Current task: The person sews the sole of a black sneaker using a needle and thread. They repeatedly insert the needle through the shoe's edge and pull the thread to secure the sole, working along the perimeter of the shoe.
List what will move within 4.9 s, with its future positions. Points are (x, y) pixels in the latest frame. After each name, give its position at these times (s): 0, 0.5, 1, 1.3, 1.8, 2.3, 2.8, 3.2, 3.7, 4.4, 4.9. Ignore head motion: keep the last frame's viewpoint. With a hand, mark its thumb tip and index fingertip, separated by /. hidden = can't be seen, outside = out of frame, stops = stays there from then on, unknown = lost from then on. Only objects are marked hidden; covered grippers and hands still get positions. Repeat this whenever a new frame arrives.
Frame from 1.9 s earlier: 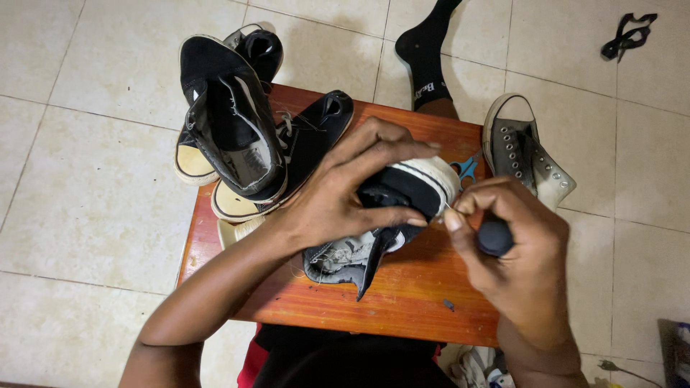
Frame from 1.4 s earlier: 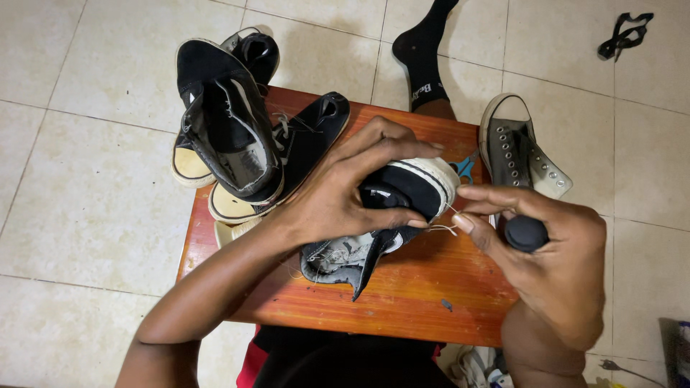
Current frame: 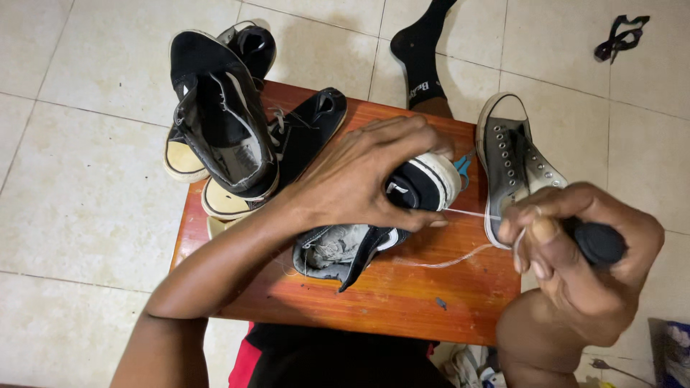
black sneaker with white sole: (375, 221) (377, 216) (364, 205) (359, 198) stops
black-handled sewing awl: (596, 242) (577, 196) (534, 205) (502, 199) (478, 187) (461, 189) (453, 191) (530, 189) (529, 207) (505, 216) (502, 220)
white sewing thread: (474, 216) hidden hidden hidden hidden hidden hidden (476, 146) (455, 185) (444, 205) (437, 217)
left hand: (440, 227)/(446, 159) (441, 229)/(446, 152) (424, 199)/(439, 135) (417, 184)/(425, 126) (416, 179)/(423, 119) (415, 179)/(422, 121) (418, 183)/(423, 118) (416, 182)/(421, 121) (412, 176)/(420, 120) (417, 181)/(422, 119) (418, 179)/(421, 116)
right hand: (538, 228)/(526, 223) (577, 210)/(583, 155) (551, 219)/(571, 167) (498, 220)/(501, 162) (476, 207)/(463, 161) (457, 212)/(454, 166) (450, 213)/(444, 167) (519, 209)/(539, 155) (528, 216)/(509, 189) (452, 232)/(484, 201) (452, 225)/(486, 212)

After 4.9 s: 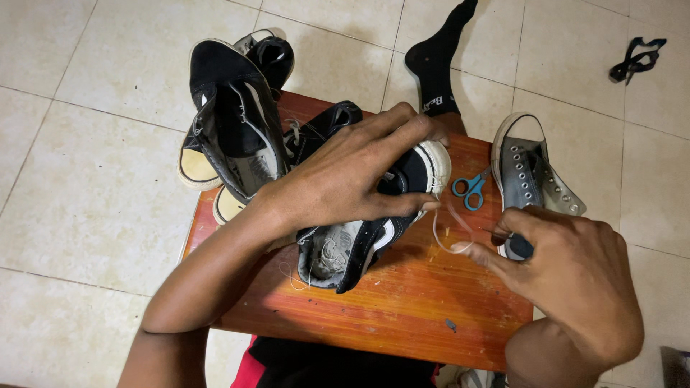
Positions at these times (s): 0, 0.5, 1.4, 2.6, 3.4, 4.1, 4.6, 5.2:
black sneaker with white sole: (373, 217) (373, 217) (376, 220) (387, 218) (394, 215) stops
black-handled sewing awl: (519, 247) (546, 227) (601, 257) (501, 225) (507, 235) stops
white sewing thread: (451, 239) (464, 231) (500, 211) hidden hidden hidden (360, 247) (339, 255)
left hand: (437, 205)/(443, 141) (438, 207)/(445, 143) (441, 214)/(446, 149) (434, 224)/(439, 111) (340, 252)/(360, 228) (349, 282)/(345, 251) (354, 255)/(338, 260) (338, 260)/(309, 275)
right hand: (467, 249)/(501, 236) (505, 197)/(513, 190) (562, 228)/(564, 227) (443, 208)/(473, 154) (441, 217)/(483, 168) (448, 219)/(484, 165) stops

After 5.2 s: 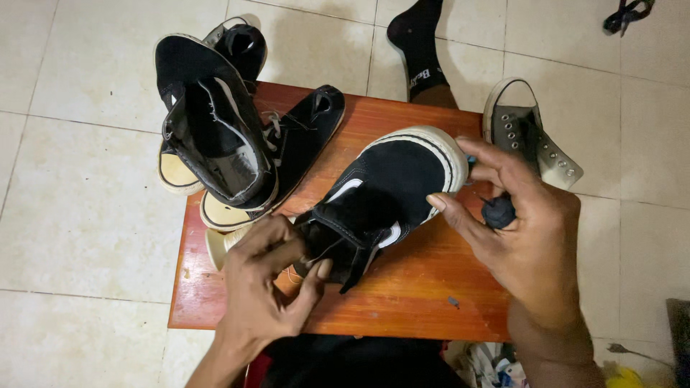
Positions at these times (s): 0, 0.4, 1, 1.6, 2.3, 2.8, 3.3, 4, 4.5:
black sneaker with white sole: (382, 203) (382, 210) (368, 209) (372, 212) (372, 213) (372, 212) (372, 210) (364, 207) (367, 207)
black-handled sewing awl: (497, 211) (493, 222) (488, 210) (482, 212) (496, 224) (500, 225) (529, 216) (565, 196) (473, 215)
white sewing thread: (326, 251) hidden hidden (438, 189) (443, 199) (447, 201) (453, 212) (472, 166) hidden
left hand: (325, 256)/(298, 274) (389, 223)/(361, 177) (404, 215)/(430, 140) (409, 210)/(436, 131) (408, 210)/(439, 133) (409, 208)/(440, 131) (430, 214)/(436, 131) (412, 191)/(431, 104) (414, 200)/(429, 116)
right hand: (433, 202)/(466, 142) (424, 218)/(456, 149) (423, 205)/(464, 157) (434, 191)/(451, 189) (448, 204)/(461, 208) (453, 209)/(447, 187) (488, 206)/(484, 215) (529, 163)/(527, 176) (455, 229)/(441, 187)

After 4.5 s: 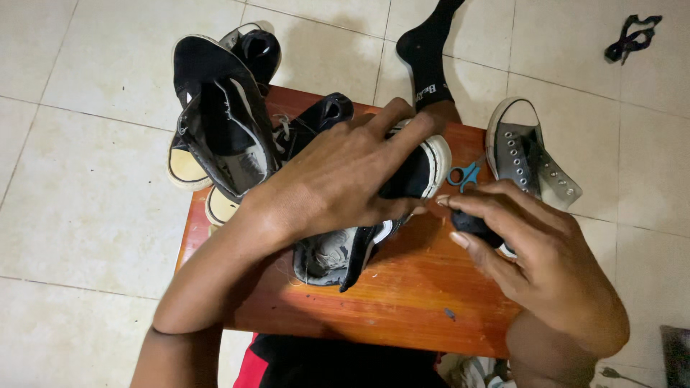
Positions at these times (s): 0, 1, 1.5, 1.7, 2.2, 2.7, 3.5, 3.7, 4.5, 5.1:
black-handled sewing awl: (477, 224) (468, 216) (471, 219) (472, 219) (472, 219) (487, 222) (483, 221) (487, 221) (494, 218) (487, 217)
right hand: (458, 237)/(447, 196) (454, 229)/(458, 198) (457, 229)/(458, 201) (457, 227)/(459, 197) (457, 227)/(457, 199) (470, 225)/(466, 203) (465, 223)/(458, 194) (461, 221)/(457, 196) (477, 212)/(459, 192) (473, 214)/(454, 192)

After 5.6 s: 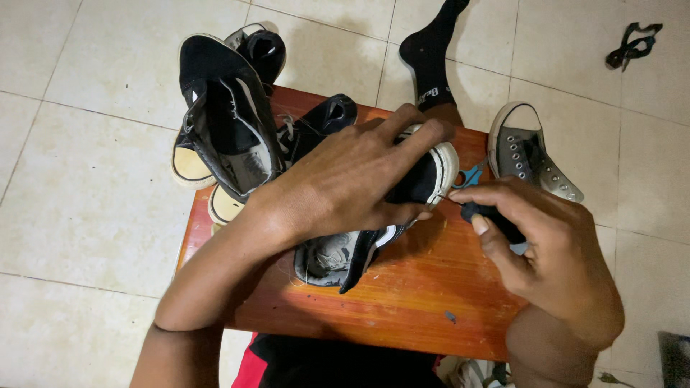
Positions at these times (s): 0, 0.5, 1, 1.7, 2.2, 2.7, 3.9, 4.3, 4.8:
black-handled sewing awl: (493, 221) (548, 219) (645, 241) (508, 238) (493, 224) (500, 248) (502, 217) (490, 204) (494, 209)
white sewing thread: hidden (480, 192) (540, 195) (417, 232) (441, 198) (449, 219) (445, 209) hidden hidden
left hand: (428, 214)/(445, 142) (425, 212)/(442, 138) (424, 211)/(442, 136) (427, 210)/(445, 135) (420, 210)/(445, 129) (426, 213)/(444, 134) (424, 212)/(441, 138) (425, 232)/(456, 104) (317, 242)/(315, 252)
right hand: (475, 217)/(454, 195) (552, 225)/(534, 199) (659, 222)/(632, 213) (457, 231)/(505, 232) (426, 205)/(453, 195) (459, 242)/(473, 248) (436, 200)/(459, 188) (432, 202)/(468, 135) (434, 205)/(468, 142)

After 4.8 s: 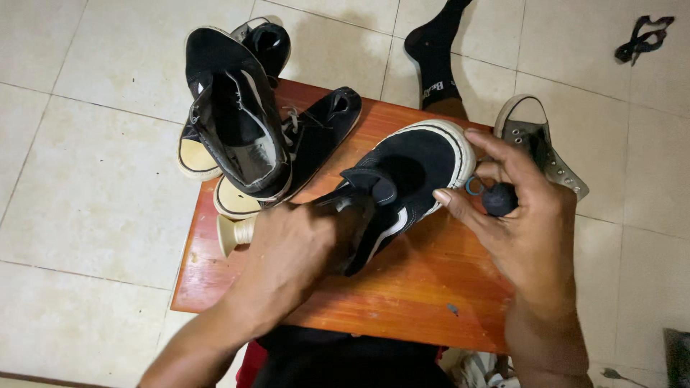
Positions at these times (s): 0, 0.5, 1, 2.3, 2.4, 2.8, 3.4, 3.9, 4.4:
black sneaker with white sole: (388, 196) (390, 195) (392, 198) (379, 209) (379, 210) (381, 210) stops
black-handled sewing awl: (498, 198) (499, 202) (500, 205) (486, 216) (486, 216) (479, 220) (503, 220) (515, 227) (514, 235)
white sewing thread: hidden hidden (362, 218) hidden hidden (441, 195) (443, 208) (454, 210) (434, 229)
left hand: (320, 232)/(318, 243) (363, 215)/(346, 217) (343, 230)/(310, 246) (381, 169)/(444, 139) (383, 169)/(448, 136) (395, 164)/(447, 137) (396, 172)/(447, 135) (376, 183)/(456, 139) (393, 168)/(439, 136)
right hand: (438, 195)/(472, 132) (438, 196)/(475, 134) (438, 200)/(475, 141) (426, 206)/(447, 193) (427, 199)/(447, 193) (439, 197)/(453, 201) (446, 208)/(453, 182) (466, 216)/(468, 223) (473, 227)/(468, 227)

